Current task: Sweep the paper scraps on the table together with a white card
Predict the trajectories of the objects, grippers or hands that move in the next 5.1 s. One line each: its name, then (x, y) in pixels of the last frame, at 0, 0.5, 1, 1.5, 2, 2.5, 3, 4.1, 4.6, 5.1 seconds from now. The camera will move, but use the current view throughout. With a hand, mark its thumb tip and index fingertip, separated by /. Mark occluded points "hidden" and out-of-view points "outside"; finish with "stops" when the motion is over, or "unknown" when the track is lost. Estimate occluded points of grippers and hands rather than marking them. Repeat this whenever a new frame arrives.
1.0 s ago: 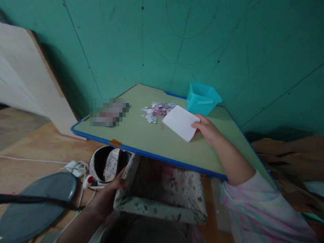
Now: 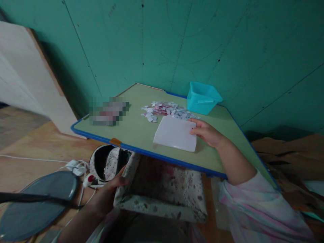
white card: (176, 134) (175, 137) (177, 132) (177, 136) (177, 136) (177, 139) (177, 130) (172, 138) (173, 140) (182, 121)
right hand: (190, 133)/(184, 125) (189, 135)/(183, 126) (191, 131)/(186, 122) (191, 134)/(184, 126) (191, 134)/(185, 124) (191, 136)/(185, 127) (191, 131)/(187, 121) (187, 138)/(180, 130) (188, 140)/(182, 131) (197, 125)/(194, 118)

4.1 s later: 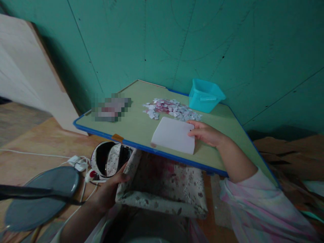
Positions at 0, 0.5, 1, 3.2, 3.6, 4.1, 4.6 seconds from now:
white card: (174, 135) (174, 138) (184, 119) (205, 130) (206, 128) (208, 131) (206, 133)
right hand: (189, 135)/(182, 127) (189, 138)/(183, 129) (199, 123)/(196, 115) (218, 128)/(215, 121) (219, 126)/(217, 121) (221, 127)/(217, 120) (218, 128)/(216, 121)

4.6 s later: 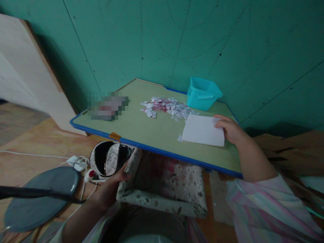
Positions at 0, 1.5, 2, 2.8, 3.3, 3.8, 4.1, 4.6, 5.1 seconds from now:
white card: (204, 130) (206, 122) (205, 126) (204, 122) (207, 119) (207, 121) (210, 124) (210, 128) (208, 126)
small paper scrap: hidden hidden hidden hidden (188, 123) (186, 125) (188, 126) (187, 133) (186, 141)
right hand: (215, 125)/(213, 118) (219, 120)/(218, 115) (217, 122)/(216, 116) (217, 120)/(216, 116) (217, 119)/(217, 115) (219, 119)/(219, 115) (222, 120)/(221, 116) stops

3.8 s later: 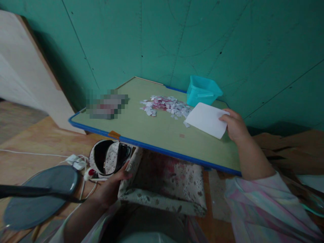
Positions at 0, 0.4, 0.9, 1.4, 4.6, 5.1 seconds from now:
white card: (207, 120) (209, 123) (210, 127) (208, 125) (188, 136) (184, 137)
small paper scrap: (186, 124) (188, 125) (187, 132) (186, 140) hidden hidden
right hand: (219, 118)/(219, 114) (221, 119)/(221, 115) (221, 122)/(218, 116) (220, 121)/(218, 115) (201, 135)/(200, 132) (197, 136)/(195, 132)

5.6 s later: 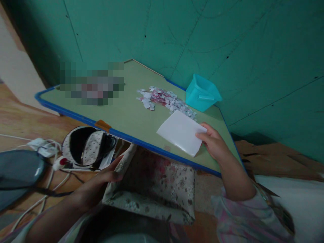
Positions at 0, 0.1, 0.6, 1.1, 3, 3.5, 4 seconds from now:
white card: (181, 132) (178, 134) (174, 136) (194, 120) (174, 114) (167, 120) (161, 127)
left hand: (122, 175)/(130, 154) (122, 175)/(130, 154) (123, 177)/(132, 153) (123, 174)/(131, 154) (107, 197)/(120, 174) (114, 182)/(119, 161) (120, 178)/(125, 156)
right hand: (194, 134)/(194, 129) (192, 135)/(190, 130) (189, 137)/(188, 132) (210, 130)/(210, 124) (185, 113)/(184, 108) (180, 122)/(177, 115) (173, 128)/(170, 122)

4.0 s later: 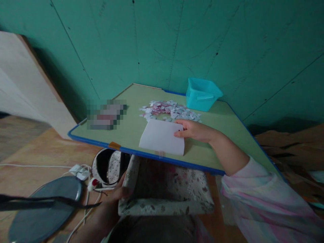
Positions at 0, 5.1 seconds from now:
right hand: (173, 136)/(170, 131) (179, 130)/(175, 124)

